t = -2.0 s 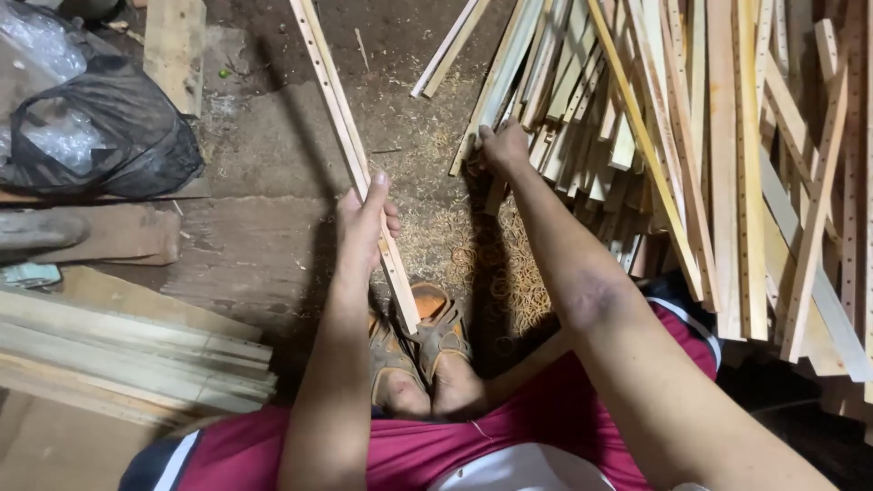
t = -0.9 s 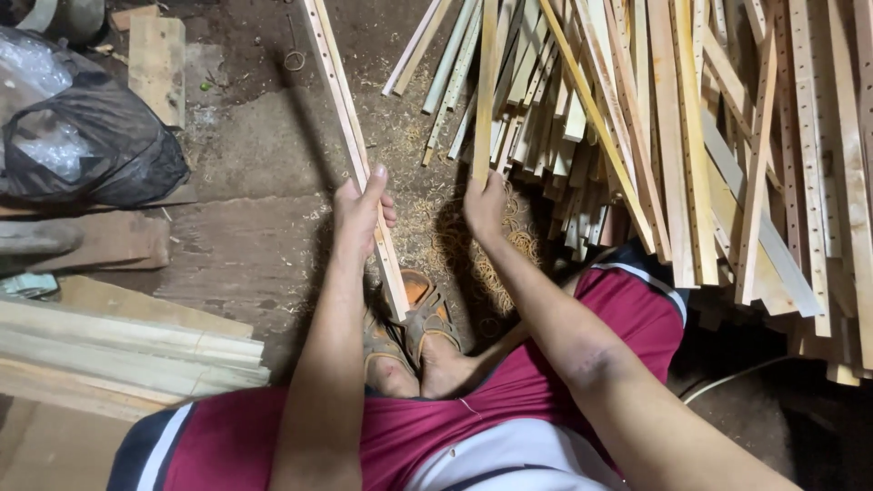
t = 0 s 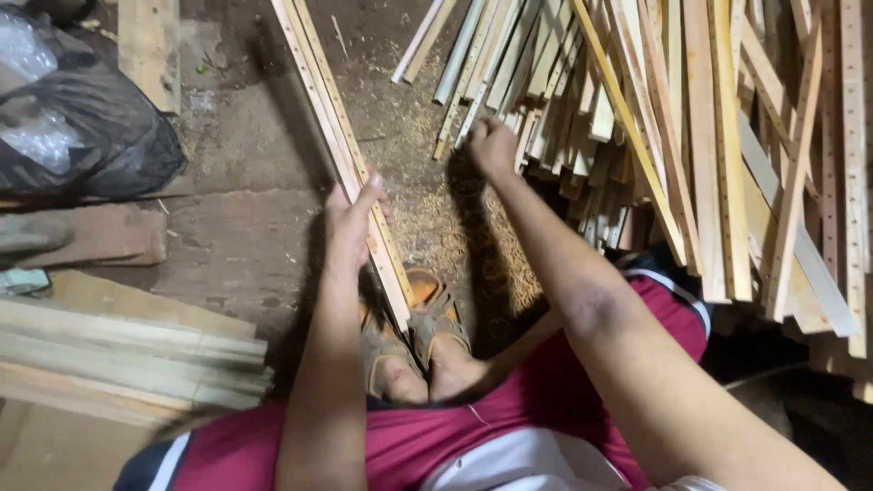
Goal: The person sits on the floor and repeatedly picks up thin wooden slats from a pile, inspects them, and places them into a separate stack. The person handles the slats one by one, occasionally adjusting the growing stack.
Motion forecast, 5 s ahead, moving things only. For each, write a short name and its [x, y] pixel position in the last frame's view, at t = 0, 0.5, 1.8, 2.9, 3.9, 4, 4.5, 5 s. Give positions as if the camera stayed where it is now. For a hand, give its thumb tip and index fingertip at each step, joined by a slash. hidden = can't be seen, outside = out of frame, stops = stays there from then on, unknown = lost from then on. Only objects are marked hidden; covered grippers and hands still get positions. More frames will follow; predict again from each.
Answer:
bundle of drilled wooden slats: [341, 150] [353, 128] [346, 149] [346, 165] [346, 160] [349, 162] [352, 165] [359, 165]
tan-yellow drilled slat: [349, 136] [362, 115] [357, 137] [354, 155] [353, 147] [355, 145] [358, 146] [366, 145]
pale grey-white slat: [499, 61] [509, 27] [474, 87] [406, 110] stops
light brown drilled slat: hidden hidden hidden hidden hidden [500, 54] [506, 32] [500, 37]
left hand: [378, 178]/[370, 173] [393, 175]/[387, 169] [382, 180]/[378, 172] [373, 194]/[366, 185] [380, 193]/[375, 192] [380, 194]/[375, 191] [384, 193]/[381, 191] [389, 193]/[385, 187]
right hand: [472, 129]/[467, 130] [495, 103]/[499, 103] [431, 195]/[429, 197] [458, 132]/[470, 140] [486, 99]/[487, 90] [481, 90]/[485, 91] [483, 77]/[497, 71] [492, 77]/[503, 62]

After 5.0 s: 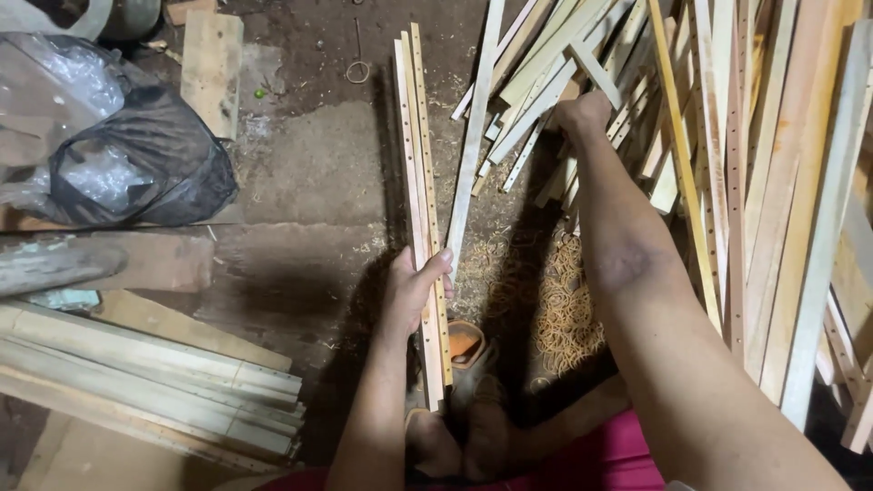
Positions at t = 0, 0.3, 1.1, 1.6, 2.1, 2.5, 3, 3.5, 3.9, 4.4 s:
bundle of drilled wooden slats: [419, 218] [417, 213] [413, 239] [401, 254] [398, 256] [400, 259] [403, 273] [386, 285] [358, 311] [367, 284]
tan-yellow drilled slat: [431, 205] [429, 197] [426, 227] [409, 241] [407, 244] [411, 246] [410, 264] hidden hidden hidden
light brown drilled slat: [580, 79] [567, 93] [527, 239] [485, 246] [479, 233] [463, 233] [421, 262] [391, 277] [365, 299] [376, 278]
left hand: [450, 254]/[443, 241] [449, 251]/[437, 257] [446, 271]/[439, 254] [426, 278]/[419, 266] [433, 281]/[427, 263] [435, 286]/[431, 261] [422, 280]/[427, 269] [401, 281]/[405, 280] [370, 296]/[380, 264] [395, 265]/[390, 253]
right hand: [564, 119]/[579, 106] [546, 143]/[545, 155] [510, 369]/[490, 359] [513, 324]/[498, 319] [503, 327]/[488, 325] [482, 343]/[470, 326] [455, 415]/[457, 393] [458, 423]/[442, 357] [458, 435]/[440, 395] [549, 315]/[557, 299]

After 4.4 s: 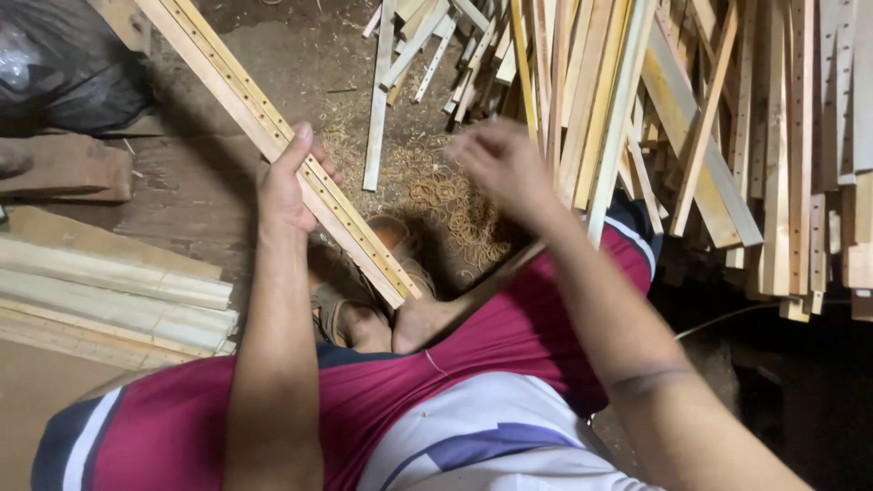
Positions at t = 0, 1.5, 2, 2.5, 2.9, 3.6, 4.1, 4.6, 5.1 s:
bundle of drilled wooden slats: [286, 153] [298, 144] [311, 148] [327, 144] [318, 137] [283, 131] [284, 125] [264, 132] [262, 131]
light brown drilled slat: [295, 147] [309, 139] [319, 141] hidden hidden hidden hidden hidden hidden
golden yellow slat: [524, 68] [515, 61] [515, 42] [413, 71] [316, 126] [283, 122] [288, 117] [271, 133] [260, 134]
pinkish drilled slat: [540, 75] [526, 61] [526, 41] [428, 68] [337, 124] [412, 87] stops
left hand: [310, 127]/[308, 129] [331, 133]/[320, 138] [343, 137]/[330, 137] [361, 131]/[354, 138] [344, 129]/[334, 129] [325, 134]/[325, 138] [330, 134]/[322, 139] [304, 137]/[312, 138] [290, 139]/[301, 126]
right hand: [442, 147]/[453, 145] [498, 151]/[546, 112] [536, 120]/[542, 134] [453, 177]/[455, 182] [416, 229]/[415, 222] [349, 245]/[356, 173] [359, 247]/[363, 182] [358, 261]/[354, 191] [352, 280]/[359, 199]

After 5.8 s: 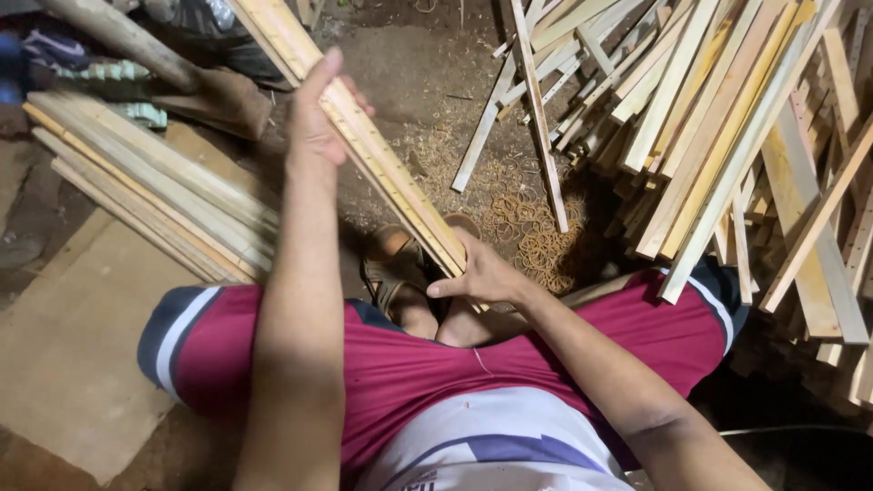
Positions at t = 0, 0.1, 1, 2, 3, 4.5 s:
bundle of drilled wooden slats: [348, 130] [327, 123] [427, 101] [469, 172] [462, 151] [412, 80]
orange rubber band: hidden hidden [521, 202] [551, 99] [593, 89] hidden
left hand: [344, 56]/[349, 70] [300, 37]/[306, 54] [468, 97]/[444, 103] [472, 196]/[484, 174] [476, 185]/[490, 149] [434, 111]/[420, 88]
right hand: [431, 293]/[431, 242] [440, 274]/[442, 247] [507, 194]/[519, 204] [553, 75]/[553, 96] [594, 73]/[579, 74] [509, 186]/[516, 182]

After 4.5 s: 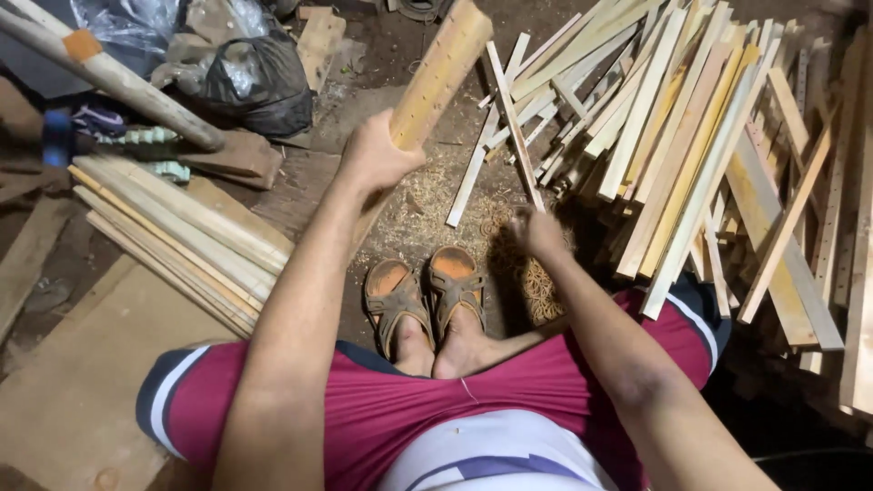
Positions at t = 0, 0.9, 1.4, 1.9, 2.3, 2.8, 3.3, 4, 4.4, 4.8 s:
bundle of drilled wooden slats: [406, 134] [437, 152] [453, 144] [451, 152] [448, 144] [439, 162] [400, 150] [268, 214] [206, 192] [215, 199]
orange rubber band: hidden [370, 288] [390, 289] [377, 301] [394, 287] [387, 291] [381, 294] hidden hidden hidden
orange rubber band: [518, 229] [523, 156] [490, 130] [480, 144] [479, 136] [516, 51] [399, 88] hidden hidden hidden
left hand: [426, 159]/[414, 140] [473, 168]/[451, 121] [493, 180]/[478, 157] [498, 179]/[484, 152] [473, 182]/[464, 154] [457, 212]/[456, 182] [441, 128]/[371, 104] [286, 214]/[276, 224] [271, 219]/[270, 230] [285, 203]/[285, 212]
right hand: [504, 223]/[510, 220] [523, 139]/[527, 154] [494, 116]/[491, 134] [466, 138]/[473, 146] [487, 130]/[476, 143] [517, 81]/[516, 80] [419, 184]/[424, 128] [360, 301]/[367, 285] [265, 270]/[267, 233] [313, 223]/[316, 214]

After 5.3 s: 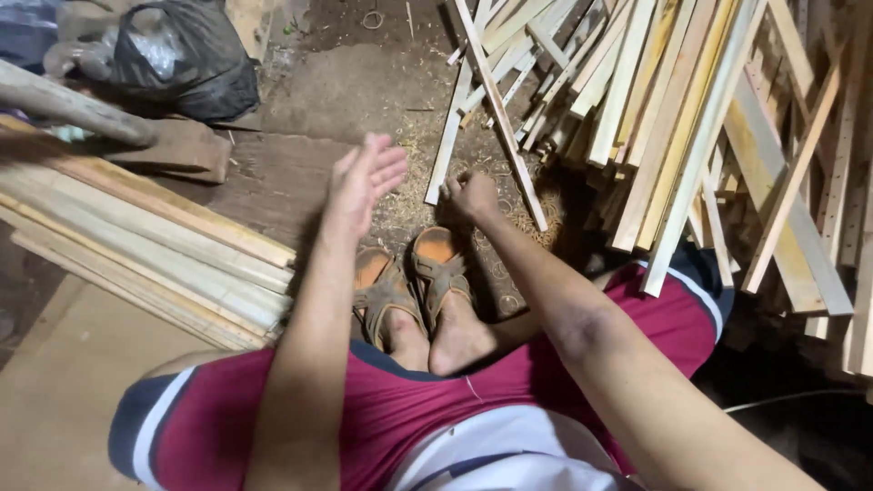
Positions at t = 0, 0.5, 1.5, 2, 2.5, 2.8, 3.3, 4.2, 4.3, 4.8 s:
pale grey-white slat: [457, 102] [465, 94] [420, 89] [418, 76] [430, 108] [453, 86] [447, 84] [401, 116] [404, 121] [413, 131]
pinkish drilled slat: [501, 112] [501, 112] [506, 100] [500, 101] [500, 101] [500, 101] [500, 101] [496, 101] [502, 101] [479, 120]
cream drilled slat: hidden hidden hidden hidden [555, 32] [513, 44] [456, 82] [410, 114] [413, 119] [422, 129]
left hand: [371, 133]/[388, 137] [401, 145]/[403, 146] [420, 126]/[433, 139] [423, 117]/[432, 130] [435, 136]/[442, 152] [454, 111]/[462, 127] [452, 101]/[458, 117] [413, 86]/[418, 111] [422, 92]/[422, 116] [434, 111]/[428, 124]
right hand: [441, 185]/[451, 187] [427, 182]/[436, 189] [494, 97]/[491, 108] [498, 51]/[509, 60] [536, 89]/[512, 102] [508, 128]/[495, 135] [456, 183]/[453, 175] [516, 194]/[526, 195] [517, 183]/[522, 190] [490, 180]/[483, 174]

